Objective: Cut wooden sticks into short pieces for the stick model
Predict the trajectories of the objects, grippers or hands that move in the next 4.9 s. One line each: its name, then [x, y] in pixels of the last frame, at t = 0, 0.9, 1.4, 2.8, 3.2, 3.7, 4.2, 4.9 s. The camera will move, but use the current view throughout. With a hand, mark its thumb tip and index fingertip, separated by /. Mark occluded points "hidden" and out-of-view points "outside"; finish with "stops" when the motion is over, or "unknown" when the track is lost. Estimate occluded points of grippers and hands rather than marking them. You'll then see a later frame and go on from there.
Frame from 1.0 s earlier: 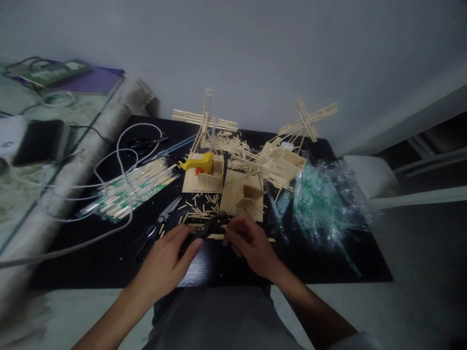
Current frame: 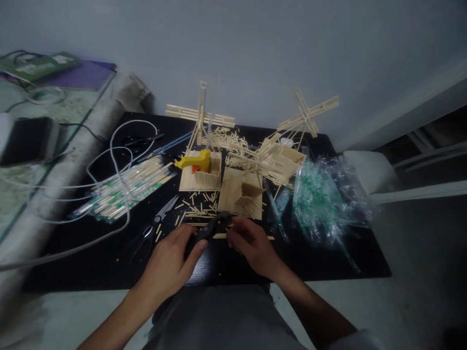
thin round wooden stick: [228, 227] [225, 227] hidden hidden hidden hidden hidden [234, 259]
left hand: [203, 239]/[199, 240] [205, 236]/[198, 246] [203, 237]/[197, 242] [203, 241]/[201, 238] [203, 241]/[199, 239] [205, 237]/[199, 241] [205, 239]/[202, 239] [212, 241]/[207, 256]
right hand: [227, 231]/[224, 229] [226, 230]/[223, 230] [223, 229]/[223, 230] [226, 229]/[227, 243] [224, 227]/[224, 244] [225, 224]/[224, 238] [226, 226]/[222, 241] [235, 221]/[232, 217]

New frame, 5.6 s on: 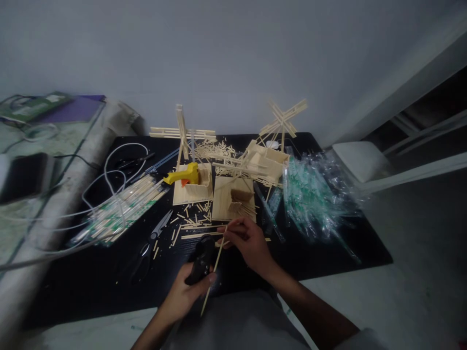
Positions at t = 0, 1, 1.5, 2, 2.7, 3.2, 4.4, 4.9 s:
black cutting pliers: [201, 262] [201, 264] [201, 264] [200, 264] [199, 262] [194, 260] [101, 258] [100, 256]
thin round wooden stick: [215, 270] [212, 276] [212, 275] [211, 276] [211, 274] [208, 269] [171, 256] [169, 251]
left hand: [216, 273]/[210, 281] [215, 276]/[208, 285] [213, 276]/[208, 283] [215, 278]/[208, 285] [213, 274]/[207, 285] [209, 269]/[202, 280] [140, 247]/[135, 260] unknown
right hand: [223, 231]/[231, 229] [226, 228]/[231, 230] [231, 223]/[230, 234] [229, 231]/[229, 238] [227, 231]/[232, 236] [228, 227]/[231, 232] [224, 249]/[220, 242] [228, 245]/[222, 246]

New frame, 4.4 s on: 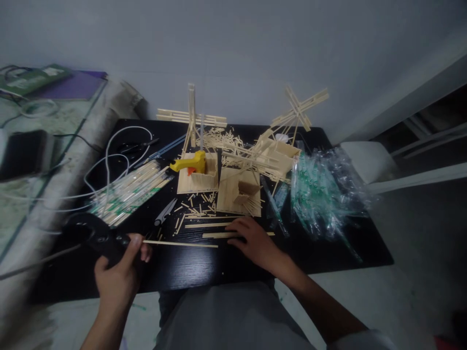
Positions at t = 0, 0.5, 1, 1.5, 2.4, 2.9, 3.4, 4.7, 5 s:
black cutting pliers: [104, 241] [104, 240] [103, 238] [144, 222] [199, 238] [202, 238] [202, 239] [193, 235] [171, 234]
thin round wooden stick: [175, 244] [173, 238] [171, 233] [187, 235] [201, 211] [203, 211] [201, 213] [187, 210] [176, 211]
flat wooden strip: [233, 234] [229, 237] [233, 237] [218, 243] [230, 227] [231, 226] [226, 227] [228, 232] [236, 238]
right hand: [227, 240]/[224, 233] [232, 237]/[226, 237] [233, 237]/[226, 236] [220, 245]/[218, 243] [229, 230]/[221, 234] [231, 227]/[230, 245] [228, 229]/[230, 246] [216, 235]/[233, 248] [228, 237]/[221, 231]

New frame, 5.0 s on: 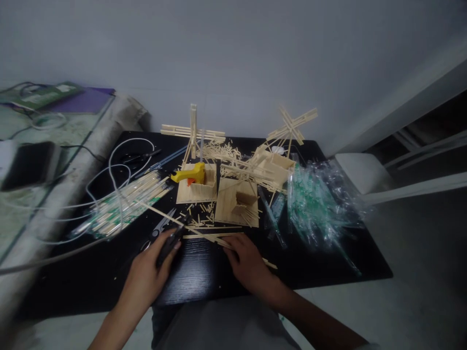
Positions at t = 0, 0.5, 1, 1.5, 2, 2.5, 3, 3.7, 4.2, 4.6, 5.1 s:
black cutting pliers: [169, 245] [194, 261] [191, 257] [186, 234] [175, 234] [176, 235] [176, 234] [162, 236] [160, 237] [169, 233] [148, 220]
thin round wooden stick: [175, 221] [217, 254] [230, 269] [211, 261] [200, 264] [204, 263] [206, 260] [202, 242] [202, 237] [206, 239] [219, 233]
short cut wooden stick: hidden hidden hidden [231, 294] [244, 259] [253, 207] [246, 207] hidden hidden hidden hidden
left hand: [177, 247]/[177, 234] [200, 261]/[193, 272] [198, 256]/[189, 272] [203, 241]/[203, 239] [194, 240]/[193, 244] [194, 241]/[195, 244] [194, 241]/[196, 244] [186, 235]/[189, 235] [185, 233]/[185, 233] [191, 232]/[189, 238] [172, 230]/[170, 232]
right hand: [226, 248]/[219, 241] [231, 261]/[215, 241] [224, 268]/[211, 245] [219, 292]/[205, 286] [236, 252]/[228, 241] [250, 208]/[259, 209] [251, 211]/[249, 210] [228, 244]/[226, 241] [228, 245]/[223, 242] [225, 247]/[221, 247] [228, 241]/[225, 238]

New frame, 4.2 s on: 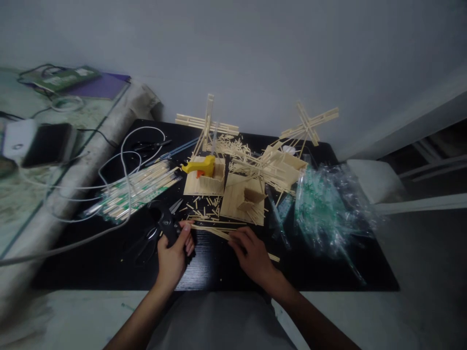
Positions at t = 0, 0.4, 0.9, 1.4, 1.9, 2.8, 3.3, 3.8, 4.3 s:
black cutting pliers: [167, 226] [175, 222] [157, 207] [175, 218] [192, 227] [204, 231] [201, 235] [191, 217] [183, 220]
thin round wooden stick: [207, 229] [210, 232] [223, 227] [221, 226] [224, 225] [227, 227] [230, 225] [217, 235] [221, 228]
left hand: [191, 223]/[191, 224] [196, 224]/[194, 229] [179, 219]/[177, 221] unknown
right hand: [232, 240]/[227, 236] [228, 242]/[225, 241] [232, 236]/[229, 233] [228, 235]/[228, 236] [228, 233]/[230, 236] [229, 234]/[231, 237] [233, 233]/[234, 234] [221, 245]/[224, 244] [223, 238]/[223, 236]

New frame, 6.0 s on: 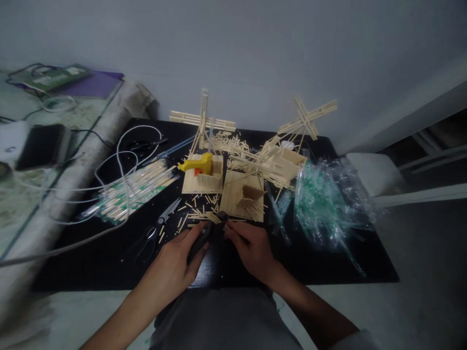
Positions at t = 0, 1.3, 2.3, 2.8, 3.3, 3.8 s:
thin round wooden stick: [215, 219] [222, 224] [222, 236] [220, 230] stops
flat wooden strip: [228, 227] [237, 233] [230, 237] [235, 238] stops
left hand: [204, 246]/[210, 225] [203, 247]/[213, 222] [192, 237]/[187, 248] [197, 240]/[194, 246] [194, 236]/[184, 252] [194, 236]/[184, 250]
right hand: [227, 230]/[217, 232] [213, 236]/[232, 247] [233, 232]/[225, 232] [224, 235]/[222, 233] [219, 239]/[219, 239] [219, 242]/[218, 242]

